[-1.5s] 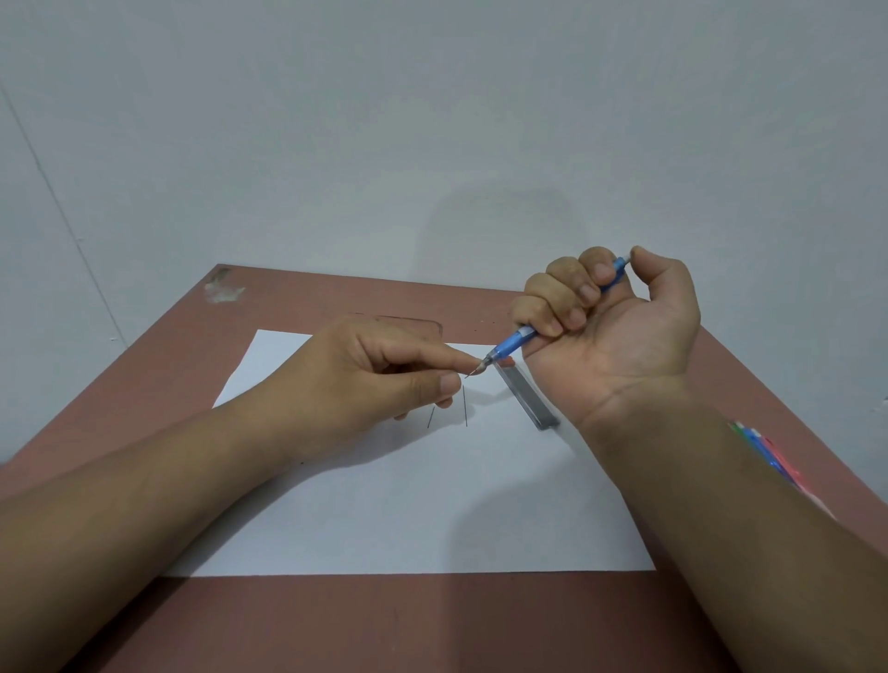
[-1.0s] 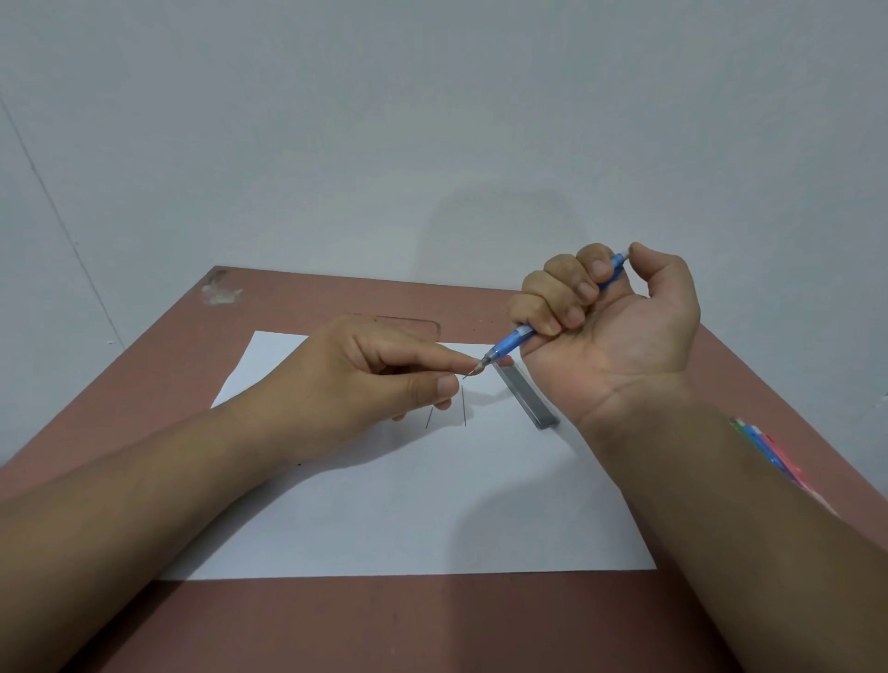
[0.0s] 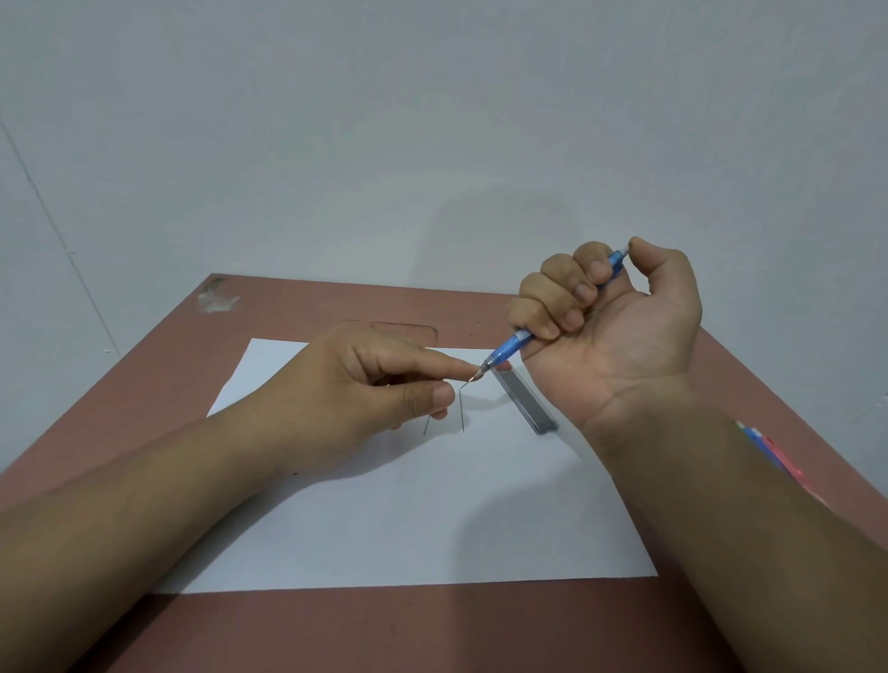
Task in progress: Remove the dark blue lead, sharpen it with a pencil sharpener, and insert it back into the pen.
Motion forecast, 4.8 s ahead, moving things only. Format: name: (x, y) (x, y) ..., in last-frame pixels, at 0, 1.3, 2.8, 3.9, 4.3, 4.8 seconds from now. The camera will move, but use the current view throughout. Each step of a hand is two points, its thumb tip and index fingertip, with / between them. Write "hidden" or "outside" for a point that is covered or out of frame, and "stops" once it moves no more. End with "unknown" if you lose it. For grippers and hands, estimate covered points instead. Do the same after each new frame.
blue mechanical pencil: (549, 315) (535, 325) (504, 303) (799, 476) hidden hidden
bunch of colored mechanical pencils: (776, 457) (776, 457) (776, 457) (776, 457) (752, 465) (705, 440)
left hand: (452, 389)/(481, 371) (433, 375)/(437, 361) (453, 390)/(445, 375) (776, 550)/(727, 456) (679, 485)/(656, 432) (650, 476)/(651, 441)
right hand: (618, 246)/(599, 283) (598, 279)/(587, 302) (497, 263)/(493, 251) (823, 453)/(802, 470) (713, 458)/(760, 394) (672, 441)/(692, 383)

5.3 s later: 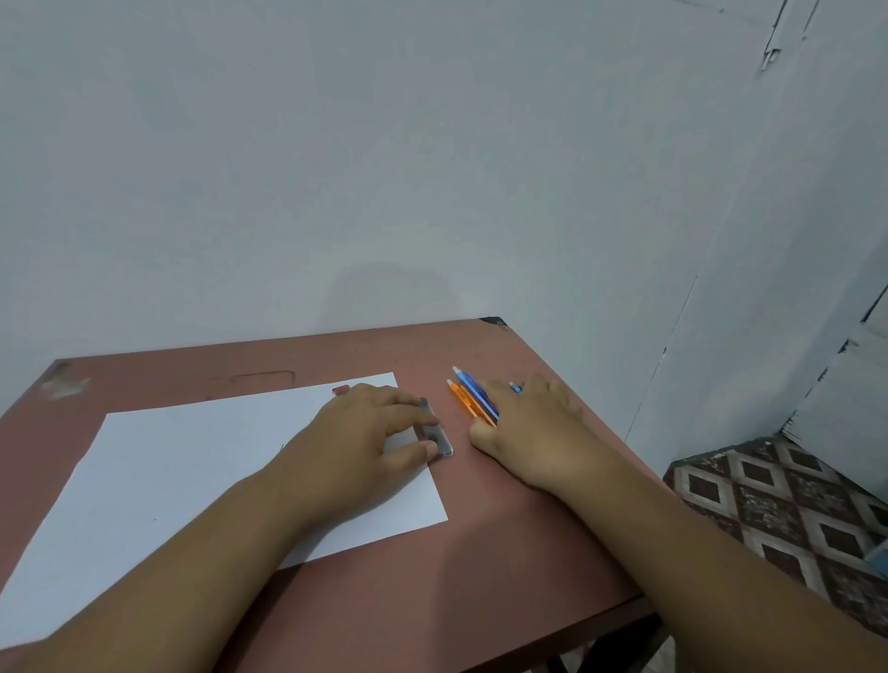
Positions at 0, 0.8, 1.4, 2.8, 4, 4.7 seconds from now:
bunch of colored mechanical pencils: (486, 405) (485, 397) (460, 398) (160, 451) (176, 461) (176, 461)
lead case with black cap: (434, 429) (434, 429) (434, 429) (434, 429) (424, 415) (177, 446)
left hand: (434, 441)/(442, 420) (425, 429)/(431, 395) (344, 433)/(351, 390) (159, 528)/(176, 478) (224, 471)/(228, 421) (149, 482)/(149, 432)
right hand: (476, 414)/(481, 378) (497, 411)/(477, 396) (470, 420)/(446, 360) (238, 446)/(237, 406) (428, 420)/(428, 431) (174, 438)/(190, 437)

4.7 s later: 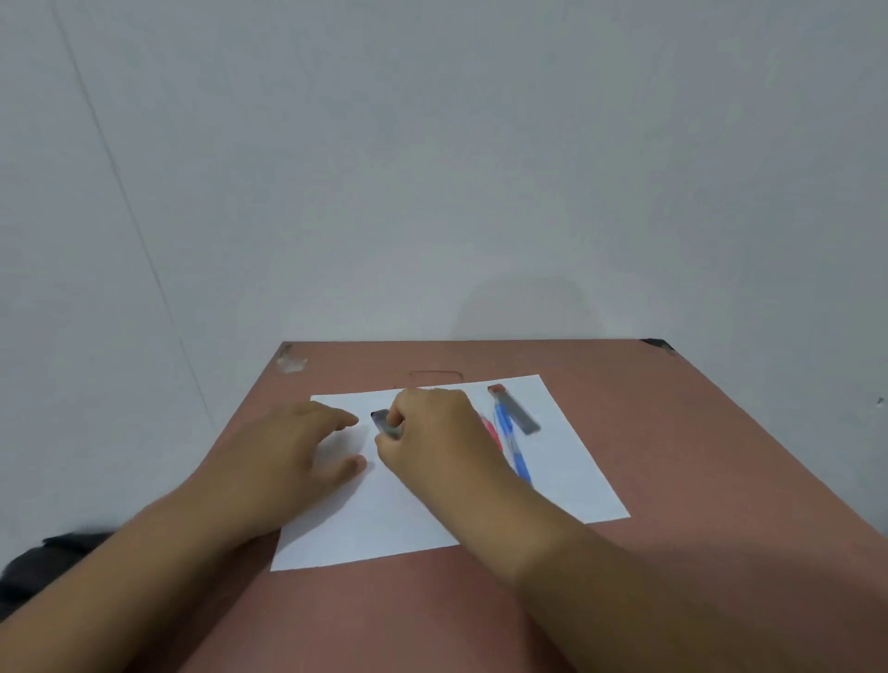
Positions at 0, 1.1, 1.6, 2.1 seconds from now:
bunch of colored mechanical pencils: (499, 441) (499, 441) (468, 413) (467, 372)
lead case with black cap: (387, 427) (383, 465) (400, 418) (409, 382)
lead case with red cap: (513, 408) (520, 445) (522, 414) (517, 379)
white sheet of paper: (438, 463) (438, 463) (450, 423) (453, 386)
left hand: (365, 453)/(361, 411) (367, 500)/(362, 435) (383, 444)/(376, 397) (395, 401)/(387, 371)
right hand: (385, 420)/(393, 421) (535, 473)/(514, 439) (547, 437)/(536, 405) (540, 399)/(546, 395)

